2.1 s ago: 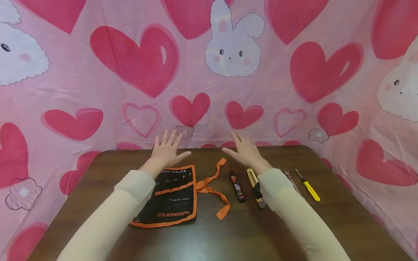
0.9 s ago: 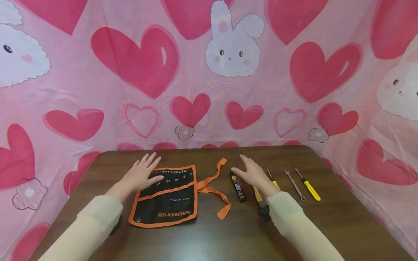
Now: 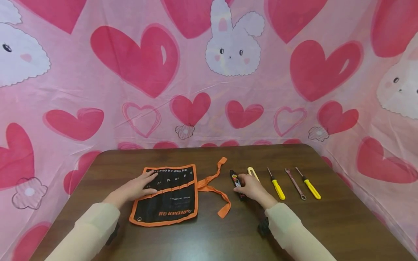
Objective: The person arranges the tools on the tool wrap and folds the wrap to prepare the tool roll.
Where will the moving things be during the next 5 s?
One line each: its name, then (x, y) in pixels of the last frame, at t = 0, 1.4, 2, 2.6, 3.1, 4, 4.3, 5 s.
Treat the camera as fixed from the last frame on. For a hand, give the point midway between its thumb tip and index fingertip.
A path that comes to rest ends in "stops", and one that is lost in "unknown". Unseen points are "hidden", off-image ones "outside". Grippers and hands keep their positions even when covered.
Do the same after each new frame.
black tool wrap with orange trim: (167, 196) (173, 198) (175, 196) (175, 197) (175, 195) (179, 195) stops
left hand: (156, 184) (156, 189) (157, 193) (158, 194) (160, 197) (164, 203) (164, 203) unknown

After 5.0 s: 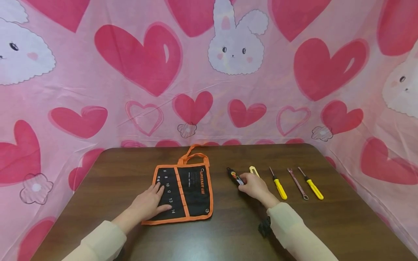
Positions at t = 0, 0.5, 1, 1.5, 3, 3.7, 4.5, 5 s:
black labeled blade case: (238, 180) (222, 182) (213, 198) (208, 206) (203, 206) (204, 208) (201, 211) (195, 211)
right hand: (240, 185) (226, 188) (212, 202) (209, 210) (202, 210) (204, 213) (200, 215) (192, 214)

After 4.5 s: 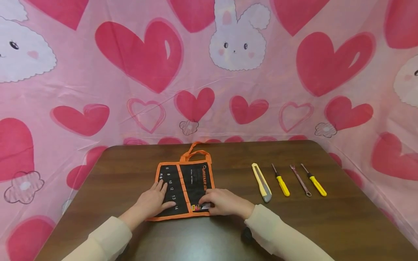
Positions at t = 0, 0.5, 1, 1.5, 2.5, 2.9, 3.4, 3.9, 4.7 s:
right hand: (203, 211) (194, 210) (206, 208) (203, 210) (197, 212) (203, 206) (232, 182) (255, 177) (262, 185)

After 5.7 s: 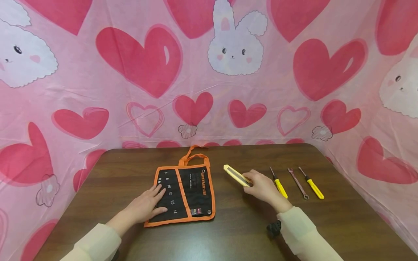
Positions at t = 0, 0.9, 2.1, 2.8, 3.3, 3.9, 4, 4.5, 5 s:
pale yellow utility knife: (241, 178) (214, 194) (202, 198) (195, 200) stops
right hand: (243, 184) (220, 197) (204, 201) (193, 203) (196, 201) (208, 202) (207, 202) (204, 203) (201, 204)

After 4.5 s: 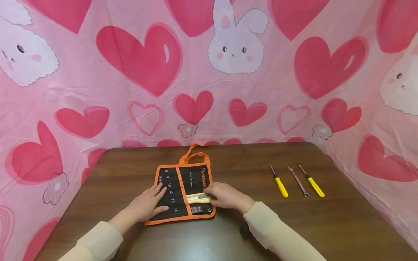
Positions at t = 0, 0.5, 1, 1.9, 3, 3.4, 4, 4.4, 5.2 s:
yellow-handled screwdriver: (279, 182) (279, 182) (279, 182) (279, 182) (279, 182) (279, 182) (280, 182) (279, 183) (275, 174)
right hand: (205, 201) (202, 202) (201, 199) (230, 166) (272, 165) (278, 172) (280, 183) (281, 184) (276, 175)

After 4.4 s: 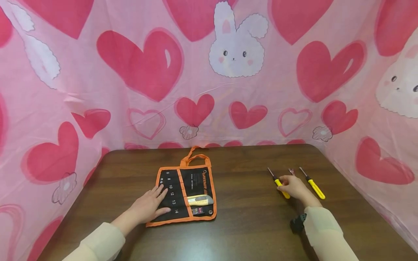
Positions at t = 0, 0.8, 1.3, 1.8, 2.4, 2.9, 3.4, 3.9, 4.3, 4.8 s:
yellow-handled screwdriver: (279, 184) (274, 176) (263, 166) (250, 164) (232, 168) (219, 179) (210, 186) (206, 189) (202, 190) (196, 191)
right hand: (281, 186) (276, 177) (266, 167) (252, 166) (233, 171) (219, 181) (210, 189) (205, 192) (201, 193) (195, 193)

